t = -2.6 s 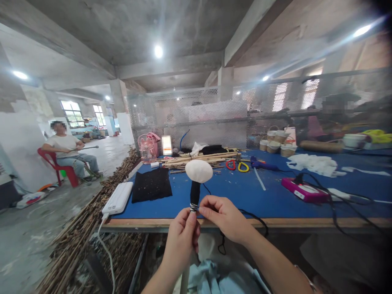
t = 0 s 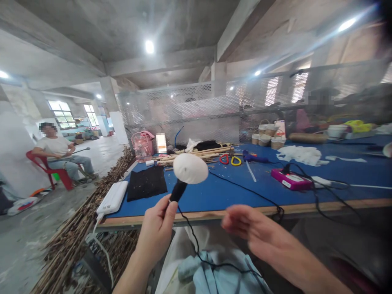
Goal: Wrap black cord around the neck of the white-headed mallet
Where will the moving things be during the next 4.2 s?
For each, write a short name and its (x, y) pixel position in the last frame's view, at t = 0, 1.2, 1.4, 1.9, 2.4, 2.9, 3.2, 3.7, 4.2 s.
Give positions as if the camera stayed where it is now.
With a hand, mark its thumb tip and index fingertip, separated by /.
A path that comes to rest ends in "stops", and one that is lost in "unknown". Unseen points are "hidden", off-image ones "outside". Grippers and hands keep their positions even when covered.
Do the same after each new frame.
white-headed mallet: (176, 194) (191, 201) (191, 201) (192, 201) (192, 202) (193, 201) (195, 195) (191, 194) (187, 200)
black cord: (196, 243) (225, 254) (225, 255) (230, 260) (227, 259) (226, 258) (229, 261) (229, 263) (224, 253)
left hand: (178, 204)/(179, 199) (196, 212)/(187, 214) (195, 213)/(186, 216) (195, 215)/(187, 217) (194, 217)/(187, 219) (190, 214)/(194, 215) (195, 211)/(188, 199) (191, 208)/(190, 200) (182, 210)/(187, 217)
right hand: (247, 246)/(230, 216) (196, 204)/(196, 210) (198, 208)/(197, 212) (197, 211)/(195, 216) (199, 210)/(198, 217) (195, 207)/(188, 199) (192, 198)/(190, 197) (186, 197)/(185, 195) (193, 206)/(190, 213)

